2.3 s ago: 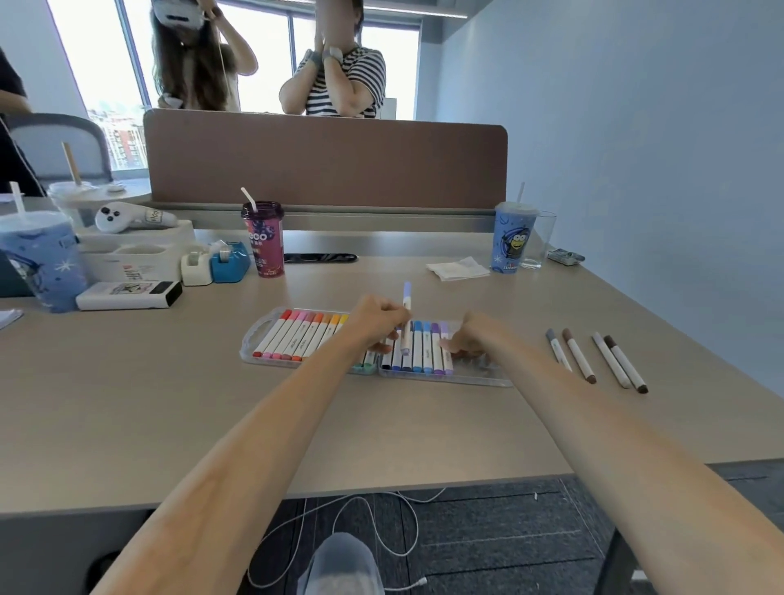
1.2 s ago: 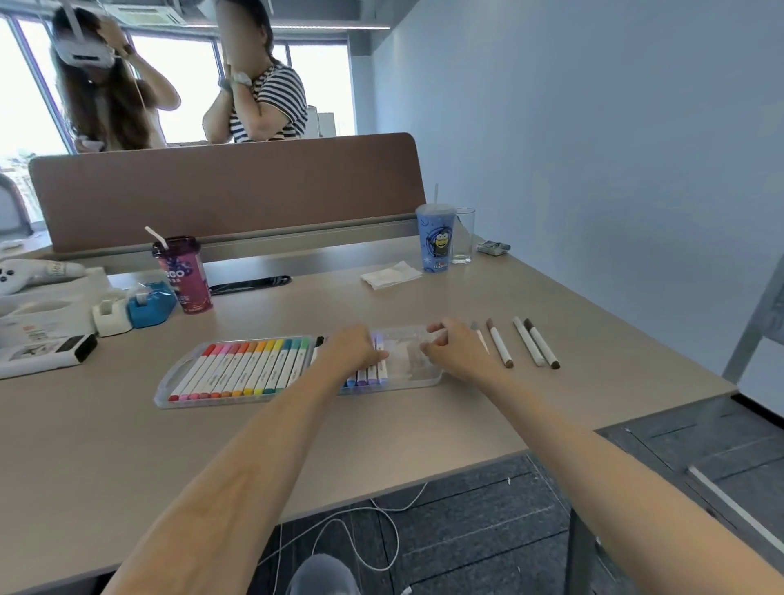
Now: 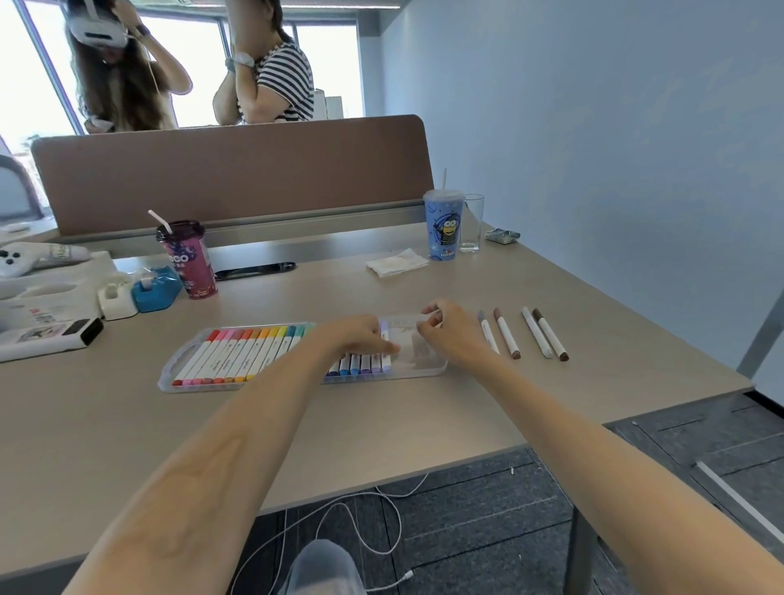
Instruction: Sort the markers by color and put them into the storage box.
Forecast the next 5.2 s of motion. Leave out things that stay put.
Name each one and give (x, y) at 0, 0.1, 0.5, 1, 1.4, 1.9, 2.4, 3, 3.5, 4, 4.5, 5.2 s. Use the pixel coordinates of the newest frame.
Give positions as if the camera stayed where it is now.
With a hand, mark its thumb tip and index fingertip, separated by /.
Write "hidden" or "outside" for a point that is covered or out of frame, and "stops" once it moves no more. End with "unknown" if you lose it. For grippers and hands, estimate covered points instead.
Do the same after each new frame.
gray-capped marker: (488, 332) (488, 332) (488, 332) (488, 332) (488, 332) (488, 337) (492, 327) (436, 312) (409, 335) (408, 343) (413, 342) (414, 347)
pale gray-capped marker: (537, 332) (537, 332) (537, 332) (537, 332) (537, 332) (537, 332) (537, 332) (516, 305) (465, 317) (443, 311) (443, 312) (423, 337)
left hand: (398, 345)/(375, 344) (394, 345)/(378, 343) (397, 340)/(380, 338) (405, 319)/(402, 328) (487, 316)/(479, 325) (491, 326)/(480, 325) (501, 318)/(481, 331) (434, 303)/(436, 322) (409, 333)/(398, 335) (407, 337)/(395, 340) (412, 335)/(402, 339) (391, 317)/(387, 331)
right hand: (421, 322)/(423, 312) (420, 327)/(421, 318) (422, 331)/(422, 320) (482, 319)/(477, 315) (565, 324)/(559, 319) (585, 328)/(580, 323) (550, 323)/(545, 320) (515, 314)/(537, 327) (466, 326)/(469, 330) (444, 321)/(445, 326) (445, 322)/(445, 325) (428, 339)/(430, 342)

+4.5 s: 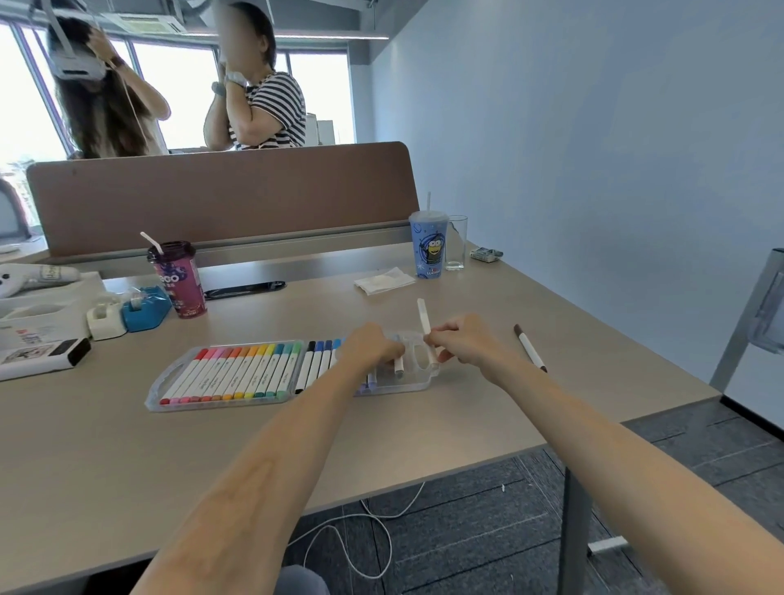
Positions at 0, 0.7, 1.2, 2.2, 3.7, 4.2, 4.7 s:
light brown-capped marker: (488, 349) (488, 349) (488, 349) (492, 354) (305, 338) (311, 335) (355, 351)
pale gray-capped marker: (426, 329) (408, 353) (408, 362) stops
dark brown-capped marker: (530, 348) (530, 348) (530, 348) (530, 348) (377, 360) (379, 374) (379, 374)
left hand: (397, 352)/(387, 355) (377, 334)/(373, 348) (365, 332)/(364, 338) (497, 343)/(481, 339) (333, 334)/(333, 345) (341, 332)/(342, 340) (378, 339)/(372, 352)
right hand: (428, 339)/(428, 342) (413, 355)/(415, 358) (413, 356)/(417, 357) (561, 338)/(552, 334) (380, 351)/(382, 355) (381, 352)/(390, 345) (405, 342)/(401, 340)

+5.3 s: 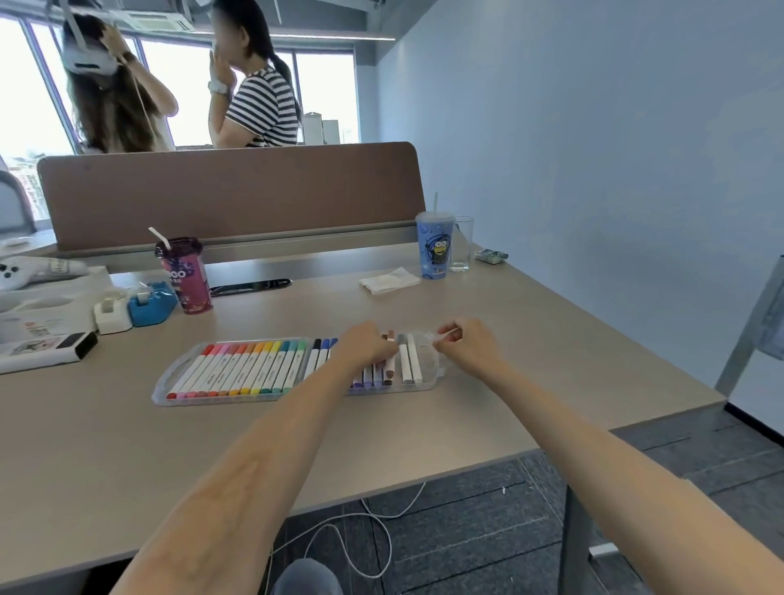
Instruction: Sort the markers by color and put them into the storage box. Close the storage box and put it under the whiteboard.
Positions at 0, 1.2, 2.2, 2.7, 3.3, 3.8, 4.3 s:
clear plastic marker storage box: (300, 367) (300, 367) (306, 369) (291, 357) (291, 321) (317, 340) (320, 329)
light brown-capped marker: (391, 355) (410, 360) (228, 379) (228, 379) hidden hidden hidden
left hand: (394, 345)/(385, 355) (398, 346)/(385, 343) (186, 381)/(162, 371) (176, 334)/(147, 319) (272, 274)/(288, 271) (276, 288)/(277, 281) (276, 274)/(281, 277)
right hand: (436, 343)/(438, 335) (432, 358)/(427, 342) (415, 354)/(416, 350) (380, 297)/(399, 279) (336, 256)/(300, 264) (316, 281)/(349, 237) (321, 286)/(354, 229)

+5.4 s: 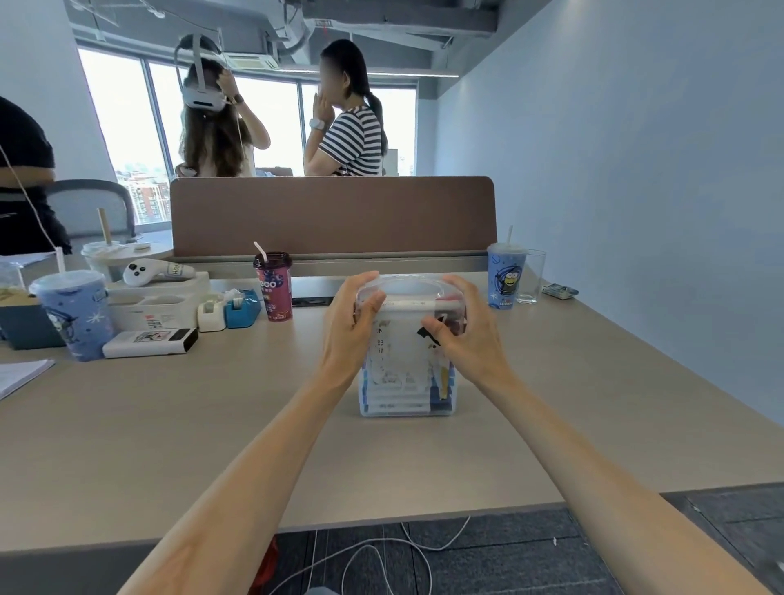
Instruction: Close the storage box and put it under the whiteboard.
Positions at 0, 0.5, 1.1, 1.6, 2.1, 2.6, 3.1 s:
clear plastic marker storage box: (409, 347) (410, 347) (594, 370) outside outside outside outside
left hand: (380, 289)/(380, 275) (383, 301)/(374, 277) (570, 328)/(558, 303) outside outside outside outside
right hand: (425, 317)/(441, 278) (423, 324)/(446, 284) (623, 361)/(642, 328) outside outside outside outside

